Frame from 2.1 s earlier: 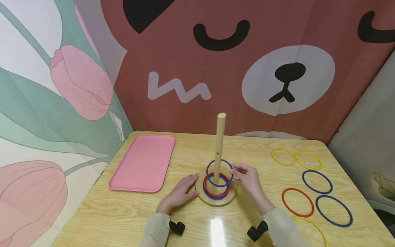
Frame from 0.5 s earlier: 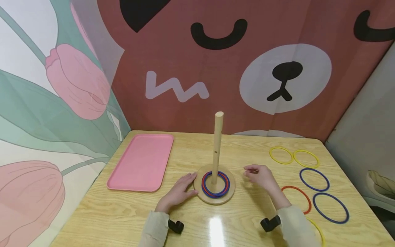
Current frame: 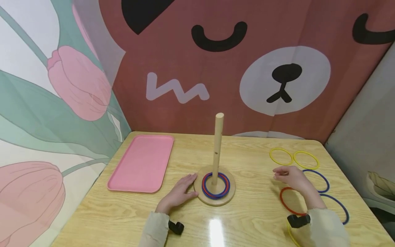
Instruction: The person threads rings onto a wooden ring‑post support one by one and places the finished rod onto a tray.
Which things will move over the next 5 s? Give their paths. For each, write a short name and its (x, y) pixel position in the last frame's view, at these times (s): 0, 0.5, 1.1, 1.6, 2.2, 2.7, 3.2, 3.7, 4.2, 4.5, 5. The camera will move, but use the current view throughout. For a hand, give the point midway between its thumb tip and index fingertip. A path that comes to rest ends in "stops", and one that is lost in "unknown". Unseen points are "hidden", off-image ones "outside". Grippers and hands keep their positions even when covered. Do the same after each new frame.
red plastic ring: (296, 201) (296, 201) (294, 202) (291, 200) (288, 197) (281, 187) (273, 169) (260, 155) (246, 135) (231, 126) (222, 131)
right hand: (275, 175) (299, 188) (304, 197) (303, 197) (297, 190) (293, 180) (285, 163) (273, 148) (260, 127) (246, 117) (236, 123)

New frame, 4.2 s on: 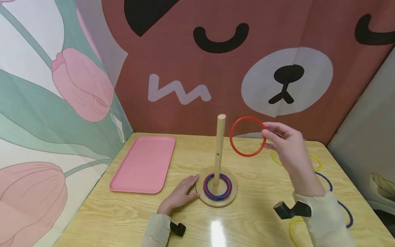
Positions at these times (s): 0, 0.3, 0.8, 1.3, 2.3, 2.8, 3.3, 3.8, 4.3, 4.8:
red plastic ring: (248, 137) (232, 127) (224, 132) (223, 146) (218, 182) (219, 184) stops
right hand: (262, 129) (247, 119) (238, 124) (236, 140) (229, 174) (230, 177) (229, 179) (232, 177) (245, 171) (268, 170)

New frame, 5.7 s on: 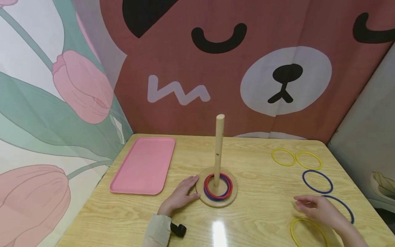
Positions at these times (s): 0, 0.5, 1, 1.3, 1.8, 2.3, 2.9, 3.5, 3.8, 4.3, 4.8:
yellow plastic ring: (309, 235) (309, 235) (309, 235) (307, 236) (304, 232) (295, 224) (279, 201) (264, 168) (256, 150) (237, 127) (225, 128)
right hand: (297, 203) (310, 218) (315, 228) (313, 229) (310, 225) (304, 215) (291, 192) (277, 158) (270, 140) (252, 118) (240, 120)

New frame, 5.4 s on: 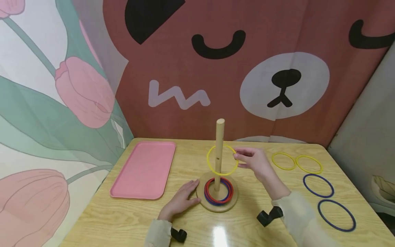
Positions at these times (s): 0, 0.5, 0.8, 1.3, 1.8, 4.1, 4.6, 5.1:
yellow plastic ring: (223, 160) (221, 187) (222, 188) stops
right hand: (235, 152) (231, 177) (231, 181) (230, 183) (244, 176) unknown

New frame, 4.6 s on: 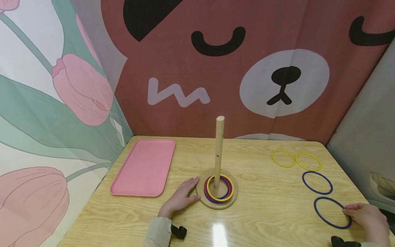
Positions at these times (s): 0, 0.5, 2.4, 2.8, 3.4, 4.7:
blue plastic ring: (335, 211) (335, 211) (263, 147) (245, 131) (223, 132) (220, 184)

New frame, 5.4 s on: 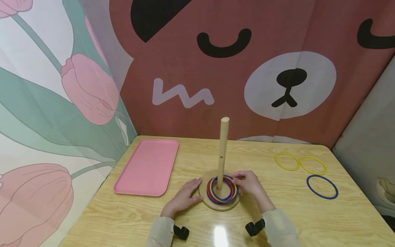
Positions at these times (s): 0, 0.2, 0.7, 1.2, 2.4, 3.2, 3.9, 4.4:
blue plastic ring: (323, 187) (323, 187) (323, 187) (323, 187) (323, 187) (320, 187) (306, 179) (295, 172)
right hand: (234, 180) (234, 180) (247, 172) (273, 164) (331, 174) (338, 189) unknown

